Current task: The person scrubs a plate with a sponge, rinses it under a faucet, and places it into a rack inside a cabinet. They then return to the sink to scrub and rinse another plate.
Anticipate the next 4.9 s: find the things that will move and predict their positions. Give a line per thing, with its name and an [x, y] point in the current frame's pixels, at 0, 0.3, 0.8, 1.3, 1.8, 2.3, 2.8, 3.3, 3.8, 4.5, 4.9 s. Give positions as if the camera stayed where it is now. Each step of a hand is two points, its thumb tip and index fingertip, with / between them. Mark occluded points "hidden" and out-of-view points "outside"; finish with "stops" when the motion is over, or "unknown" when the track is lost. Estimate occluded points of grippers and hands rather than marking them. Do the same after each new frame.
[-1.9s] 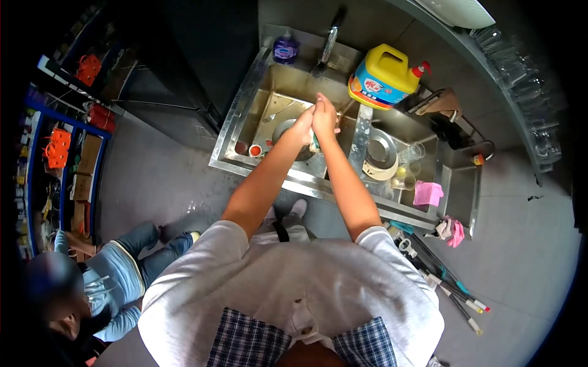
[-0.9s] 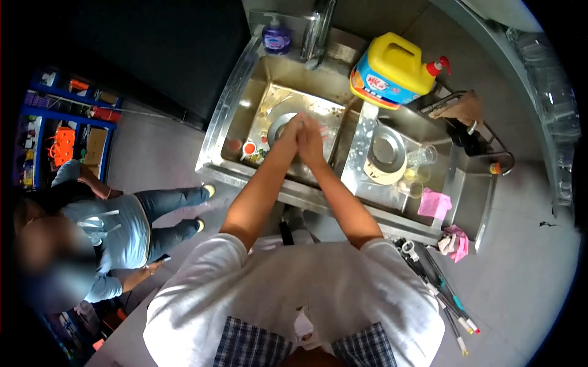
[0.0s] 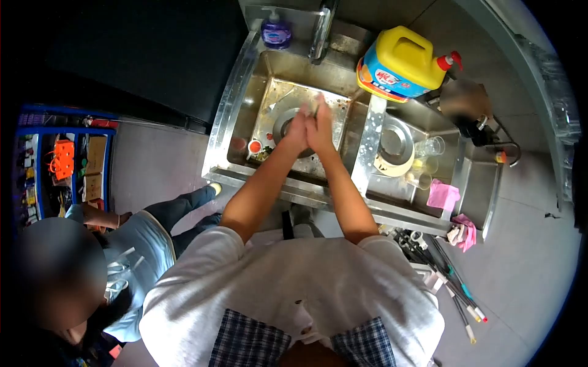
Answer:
round stainless steel plate: [296, 132] [296, 132] [306, 134] [310, 129] [351, 135] [368, 142] [371, 149] [375, 147] stops
yellow and green sponge: [311, 109] [319, 140] [333, 155] [345, 149] [370, 134] [364, 152] [385, 158] [374, 144] [369, 155] [362, 156] [363, 160]
left hand: [299, 104]/[316, 109] [303, 117]/[298, 116] [291, 133]/[282, 132] [292, 131]/[292, 125] [333, 143]/[331, 131] [346, 140]/[345, 138] [350, 147]/[347, 137] [353, 143]/[346, 135] [356, 143]/[350, 127] [354, 135]/[353, 131] [354, 134]/[349, 126]
right hand: [308, 116]/[316, 95] [329, 127]/[324, 123] [340, 144]/[333, 141] [349, 138]/[347, 132] [366, 141]/[374, 125] [358, 161]/[360, 145] [379, 164]/[383, 148] [371, 152]/[371, 134] [370, 166]/[368, 150] [363, 158]/[360, 150] [364, 158]/[364, 155]

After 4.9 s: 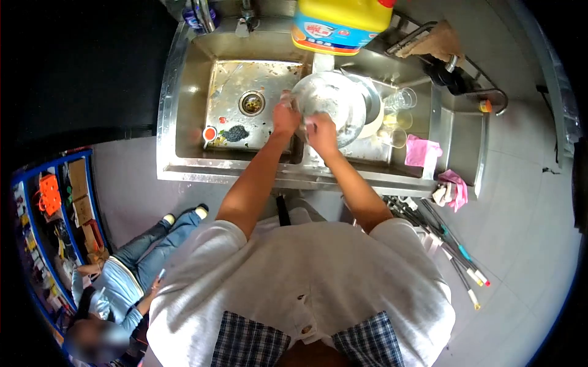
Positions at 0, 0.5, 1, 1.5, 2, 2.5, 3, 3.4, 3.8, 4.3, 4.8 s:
round stainless steel plate: [328, 110] [323, 110] [328, 107] [319, 109] [239, 97] [250, 80] [239, 72] [223, 88] [218, 91] [217, 82] [217, 90]
yellow and green sponge: [309, 127] [343, 116] [329, 97] [358, 104] [256, 44] [288, 92] [274, 110] [294, 112] [311, 105] [316, 105] [316, 105]
steel wool scourer: [235, 133] [235, 133] [235, 133] [235, 133] [235, 133] [235, 133] [235, 133] [235, 133] [235, 133] [230, 139] [262, 55]
left hand: [297, 99]/[290, 92] [294, 101]/[287, 93] [301, 107]/[287, 89] [292, 107]/[283, 92] [217, 111]/[212, 102] [236, 102]/[235, 99] [227, 100]/[225, 89] [204, 99]/[203, 93] [202, 103]/[198, 96] [201, 97]/[202, 90] [204, 110]/[202, 102]
right hand: [311, 124]/[309, 121] [340, 115]/[336, 110] [330, 96]/[329, 92] [360, 94]/[362, 85] [244, 29]/[248, 17] [277, 72]/[281, 64] [261, 93]/[263, 89] [296, 90]/[305, 82] [313, 82]/[326, 68] [231, 139]/[230, 134] [261, 64]/[264, 51]

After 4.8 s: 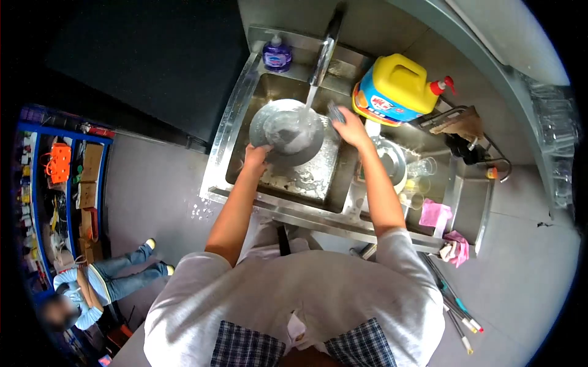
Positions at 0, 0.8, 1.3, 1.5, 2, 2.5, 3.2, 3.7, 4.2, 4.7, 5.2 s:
round stainless steel plate: [287, 132] [302, 137] [300, 140] [302, 143] [306, 142] [300, 139] [300, 141] [300, 135] [296, 132] [303, 130] [307, 134]
steel wool scourer: [335, 114] [288, 132] [291, 152] [283, 138] [287, 149] [277, 141] [314, 121] [276, 129] [334, 125] [341, 124] [331, 112]
left hand: [271, 146]/[269, 139] [280, 143]/[279, 138] [272, 137]/[273, 138] [277, 144]/[276, 141] [279, 140]/[275, 134] [275, 139]/[268, 130] [277, 137]/[273, 125] [272, 133]/[268, 124] [268, 126]/[262, 117] [285, 147]/[284, 139] [289, 141]/[289, 135]
right hand: [333, 122]/[335, 110] [284, 140]/[290, 133] [294, 157]/[296, 151] [284, 143]/[287, 137] [287, 154]/[291, 151] [276, 145]/[284, 141] [304, 126]/[313, 124] [282, 136]/[287, 126] [329, 127]/[340, 117] [332, 127]/[344, 121] [329, 122]/[337, 103]

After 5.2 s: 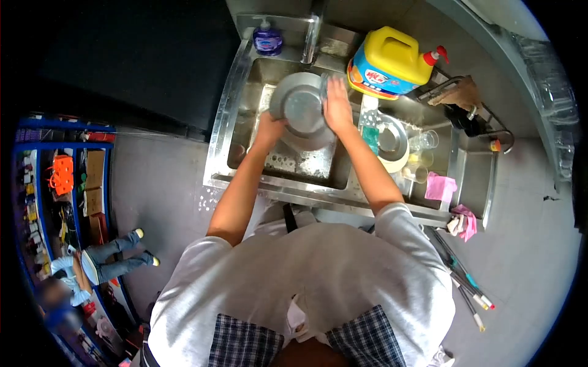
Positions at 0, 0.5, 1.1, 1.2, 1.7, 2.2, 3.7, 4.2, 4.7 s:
round stainless steel plate: [304, 111] [307, 103] [302, 101] [302, 106] [303, 107] [279, 100] [295, 112] [297, 112] [302, 108]
steel wool scourer: [326, 88] [279, 106] [304, 118] [328, 101] [282, 101] [313, 151] stops
left hand: [287, 120]/[286, 114] [269, 104]/[286, 99] [281, 115]/[277, 107] [284, 120]/[281, 111] [280, 112]/[279, 105] [261, 118]/[258, 109] [275, 115]/[273, 115] [278, 112]/[270, 103] [297, 120]/[296, 102]
right hand: [324, 98]/[331, 79] [283, 117]/[285, 98] [315, 133]/[308, 115] [331, 113]/[329, 95] [291, 109]/[288, 91] [315, 118]/[321, 113] [292, 112]/[297, 95] [314, 125]/[313, 118] [312, 119]/[313, 115]

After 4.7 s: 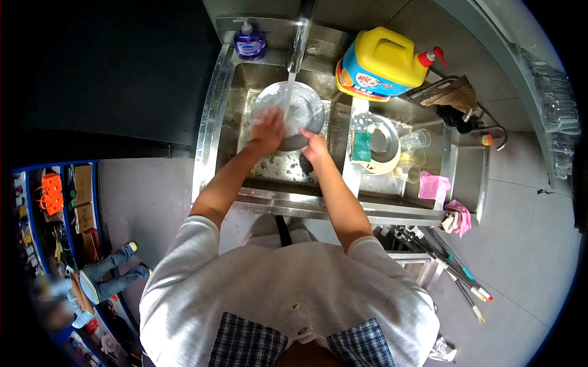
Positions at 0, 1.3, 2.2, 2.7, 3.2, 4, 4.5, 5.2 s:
round stainless steel plate: [289, 116] [279, 126] [253, 119] [291, 119] [264, 112] [286, 125] [279, 124] [282, 116]
left hand: [284, 129]/[283, 111] [261, 138]/[260, 131] [237, 130]/[228, 115] [277, 138]/[277, 135] [245, 126]/[244, 117] [270, 117]/[277, 118] [258, 119]/[269, 119] [254, 110]/[262, 111]
right hand: [300, 128]/[301, 123] [303, 132]/[305, 116] [274, 116]/[278, 108] [308, 119]/[306, 109] [283, 118]/[283, 113] [280, 148]/[277, 127] [279, 112]/[282, 100] [312, 107]/[306, 105]

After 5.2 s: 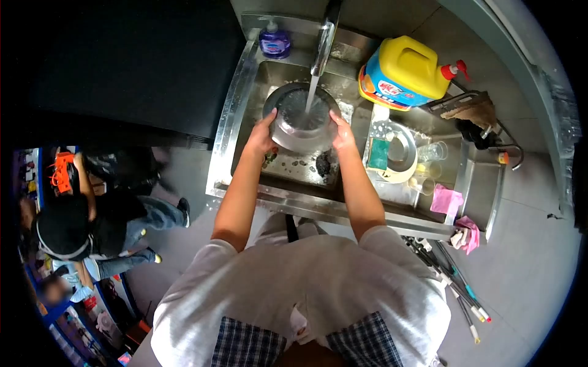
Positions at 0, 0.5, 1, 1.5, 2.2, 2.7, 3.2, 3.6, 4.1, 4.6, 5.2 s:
round stainless steel plate: [302, 117] [304, 120] [296, 116] [304, 121] [300, 111] [300, 109] [300, 133] [294, 116] [318, 115] [305, 117] [297, 113]
left hand: [275, 109]/[283, 110] [321, 118]/[319, 102] [315, 128]/[318, 110] [309, 109]/[308, 96] [270, 109]/[282, 109] [266, 104]/[261, 97] [305, 101]/[301, 87] [315, 118]/[314, 100] [290, 112]/[297, 114] [278, 110]/[287, 119] [280, 125]/[279, 112]
right hand: [332, 110]/[327, 108] [320, 113]/[320, 109] [331, 106]/[318, 104] [333, 109]/[321, 109] [334, 106]/[323, 104] [325, 114]/[315, 111] [308, 115]/[304, 120] [320, 103]/[311, 107] [354, 119]/[343, 116] [322, 120]/[318, 126] [321, 147]/[327, 117]

